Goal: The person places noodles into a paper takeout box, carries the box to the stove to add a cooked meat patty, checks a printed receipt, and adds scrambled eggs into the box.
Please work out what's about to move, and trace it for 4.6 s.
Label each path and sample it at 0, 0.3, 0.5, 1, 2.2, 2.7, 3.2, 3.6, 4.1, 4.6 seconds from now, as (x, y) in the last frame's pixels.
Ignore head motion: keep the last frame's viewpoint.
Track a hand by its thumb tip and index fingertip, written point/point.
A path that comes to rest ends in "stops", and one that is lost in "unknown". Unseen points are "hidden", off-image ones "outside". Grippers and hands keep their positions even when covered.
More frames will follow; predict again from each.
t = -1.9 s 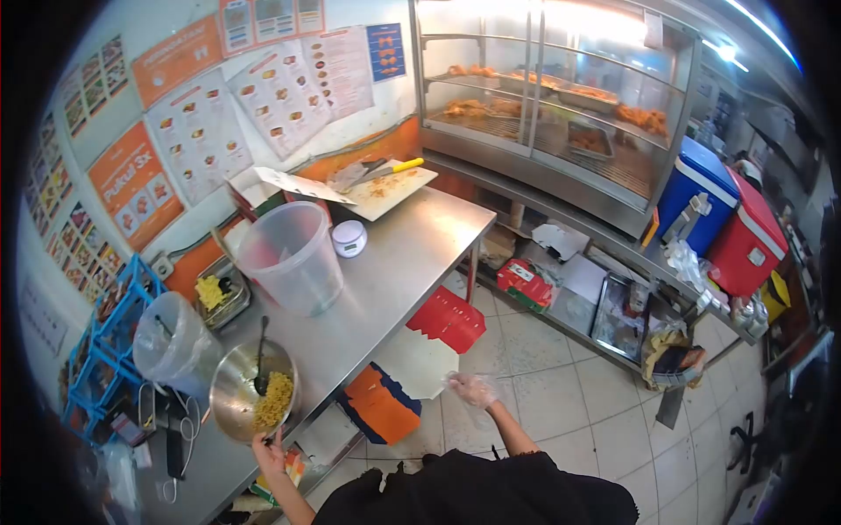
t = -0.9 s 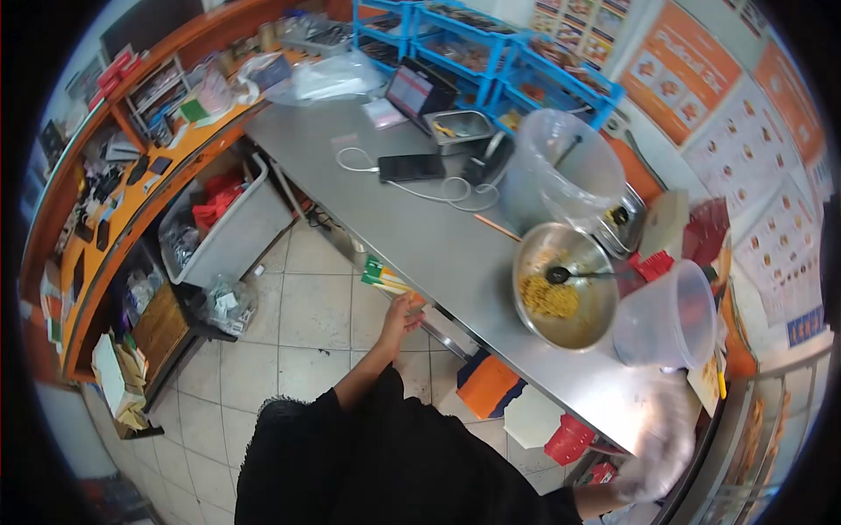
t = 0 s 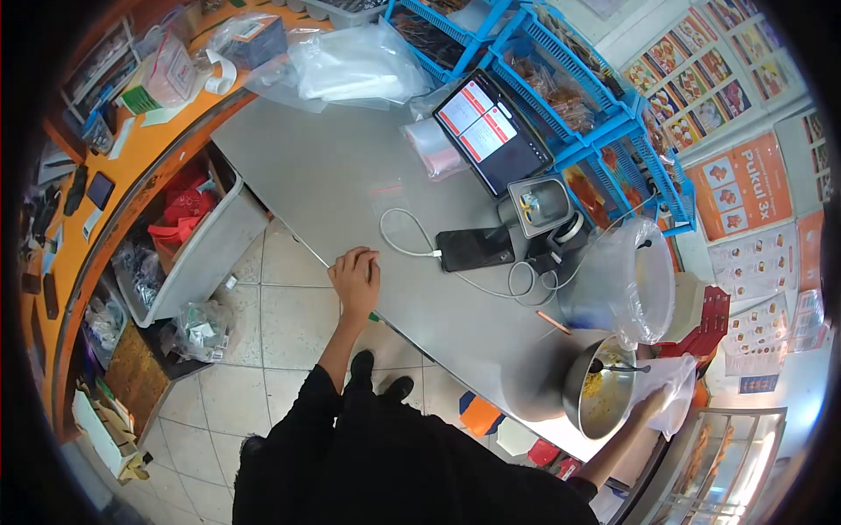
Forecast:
right hand: (670, 385)/(681, 383) (671, 346)/(669, 348) (644, 361)/(642, 360) (666, 371)/(665, 364) (635, 440)/(639, 429) (567, 481)/(564, 480) outside (561, 520)/(556, 521) (690, 430)/(691, 424) (704, 387)/(710, 382)

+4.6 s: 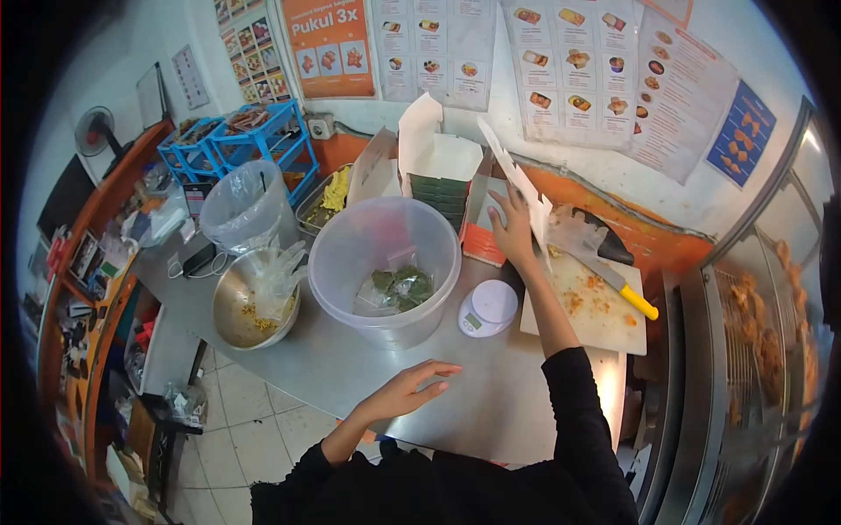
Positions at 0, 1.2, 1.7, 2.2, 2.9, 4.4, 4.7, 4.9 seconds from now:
paper takeout box: (502, 210) (504, 187) (510, 223) (501, 349) (173, 353) (201, 283) stops
left hand: (446, 388)/(459, 370) (478, 229)/(469, 219) (524, 290)/(485, 267) (490, 408)/(459, 361) (173, 384)/(174, 383) (187, 315)/(188, 312) (182, 310)/(181, 299) (190, 310)/(197, 298)
right hand: (490, 210)/(491, 192) (514, 140)/(513, 151) (540, 190)/(527, 189) (535, 412)/(504, 377) (238, 331)/(245, 331) (187, 269)/(217, 251) (228, 260)/(234, 245) (277, 278)/(280, 268)

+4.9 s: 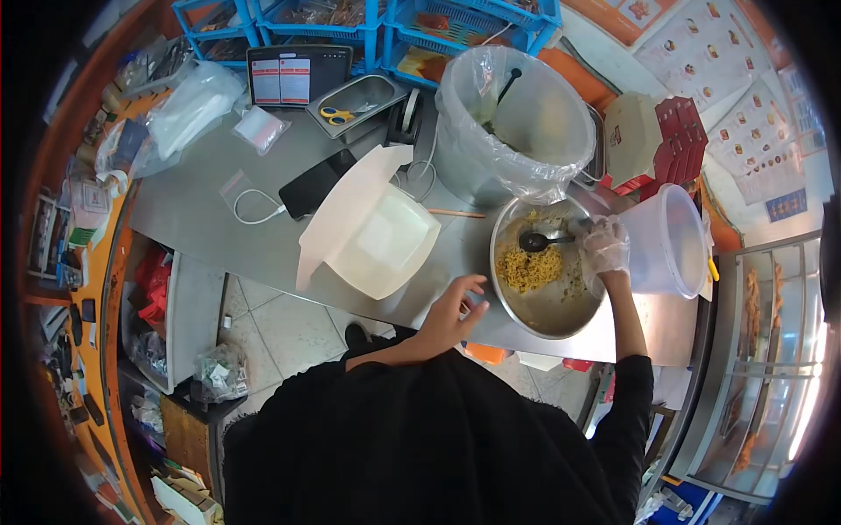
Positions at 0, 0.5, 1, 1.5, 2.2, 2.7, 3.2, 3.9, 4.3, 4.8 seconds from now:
steel mixing bowl: (548, 265) (550, 266) (453, 208) (381, 154) (379, 190) (392, 197) (396, 186) (415, 145) (562, 306) (552, 301)
black serving spoon: (549, 241) (565, 279) (494, 243) (400, 195) (404, 240) (454, 237) (432, 245) (448, 256) (562, 348) (535, 315)
left hand: (493, 314)/(488, 286) (518, 294)/(485, 271) (356, 286)/(341, 223) (289, 234)/(263, 168) (286, 250)/(269, 195) (298, 256)/(280, 202) (296, 251)/(276, 195) (331, 266)/(295, 205) (480, 347)/(479, 289) (512, 323)/(499, 281)
right hand: (588, 241)/(587, 227) (583, 298)/(584, 292) (532, 286)/(531, 266) (457, 238)/(442, 203) (458, 272)/(433, 244) (463, 246)/(443, 220) (470, 268)/(445, 244) (498, 305)/(494, 279) (601, 383)/(609, 362) (631, 390)/(646, 374)

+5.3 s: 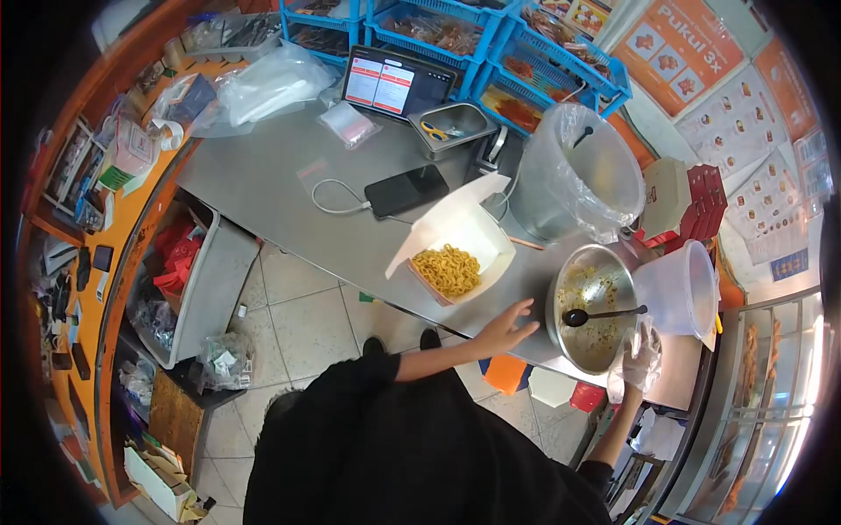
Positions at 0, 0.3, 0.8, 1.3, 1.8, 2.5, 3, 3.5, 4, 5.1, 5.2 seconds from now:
black serving spoon: (602, 315) (602, 315) (602, 315) (608, 322) (636, 329) outside outside outside outside outside outside
paper takeout box: (456, 249) (456, 252) (466, 260) (474, 278) (524, 281) (609, 517) outside outside outside outside outside
left hand: (534, 331)/(528, 298) (425, 292)/(407, 270) (424, 260)/(415, 242) (429, 291)/(452, 287) (484, 297)/(498, 286) (613, 519)/(608, 511) outside outside outside outside outside
right hand: (629, 342)/(646, 323) (552, 310)/(560, 299) (506, 268)/(512, 265) (625, 310)/(631, 310) (644, 356)/(644, 354) outside outside outside outside outside outside

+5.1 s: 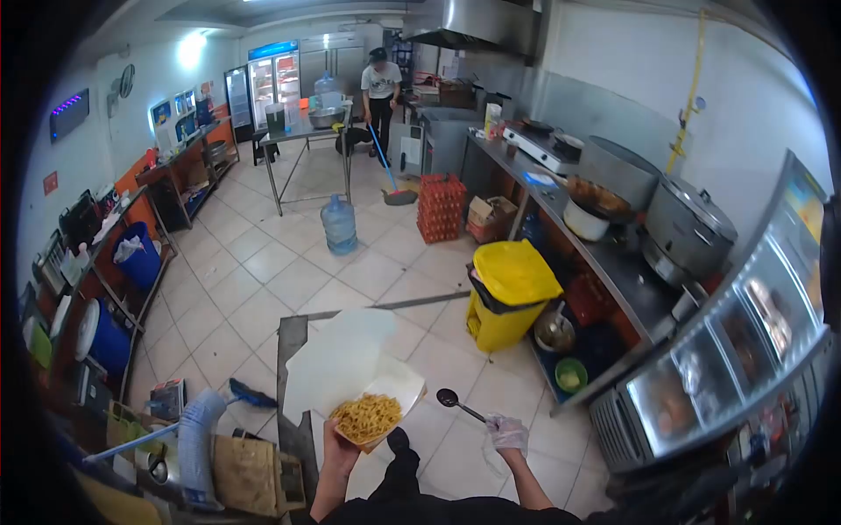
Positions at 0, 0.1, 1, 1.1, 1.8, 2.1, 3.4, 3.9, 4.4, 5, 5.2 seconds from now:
black serving spoon: (465, 409) (460, 366) (473, 167) (490, 155) (529, 113) (530, 118) (535, 122) (542, 110) (526, 105) (533, 102) (539, 118)
paper takeout box: (357, 390) (353, 348) (418, 147) (422, 143) (488, 100) (505, 103) (507, 101) (510, 105) (510, 101) (499, 106) (497, 106)
left hand: (338, 420)/(355, 407) (331, 373)/(344, 362) (409, 151)/(415, 153) (414, 146)/(418, 148) (483, 103)/(479, 105) (501, 104)/(495, 105) (502, 101)/(500, 103) (504, 106)/(503, 109) (505, 102)/(502, 106) (493, 106)/(493, 109) (490, 106)/(490, 109)
right hand: (492, 422)/(496, 426) (480, 380)/(485, 387) (483, 176)/(486, 178) (491, 157)/(493, 160) (532, 118)/(534, 119) (534, 120)/(536, 121) (539, 125)/(541, 126) (547, 113)/(549, 113) (536, 101)/(536, 102) (540, 100)/(542, 101) (544, 118)/(546, 120)

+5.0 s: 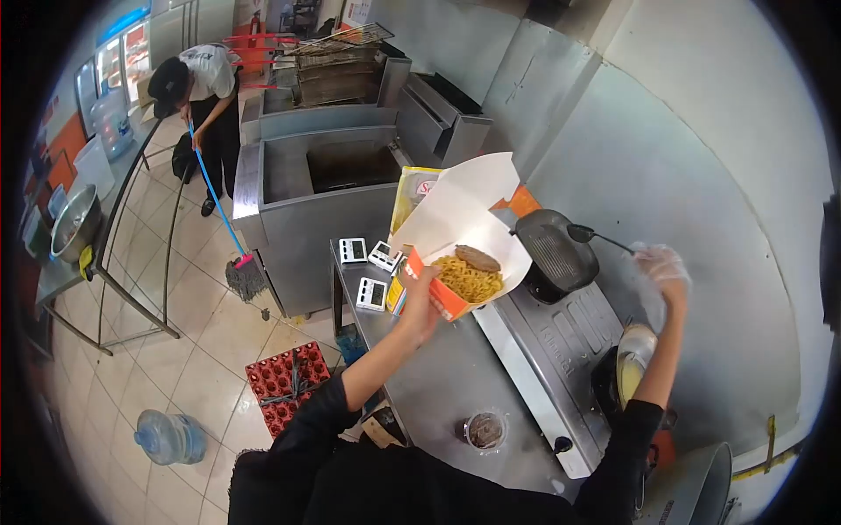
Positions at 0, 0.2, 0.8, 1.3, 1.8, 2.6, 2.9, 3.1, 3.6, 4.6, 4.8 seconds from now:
black serving spoon: (602, 239) (581, 259) (590, 269) (579, 314) (502, 403) hidden hidden outside outside hidden hidden
paper takeout box: (463, 249) (453, 265) (405, 289) (386, 318) (341, 363) outside outside outside outside hidden hidden
clear plastic cup with brown drink: (482, 430) (482, 430) (482, 430) (482, 430) (487, 426) hidden outside outside outside hidden hidden
left hand: (434, 267)/(431, 256) (420, 280)/(419, 270) (361, 316)/(380, 307) (332, 345)/(355, 332) (284, 384)/(310, 370) outside outside outside outside unknown
right hand: (639, 258)/(636, 255) (601, 276)/(601, 273) (590, 309)/(593, 308) (572, 360)/(573, 361) (466, 432)/(501, 435) unknown

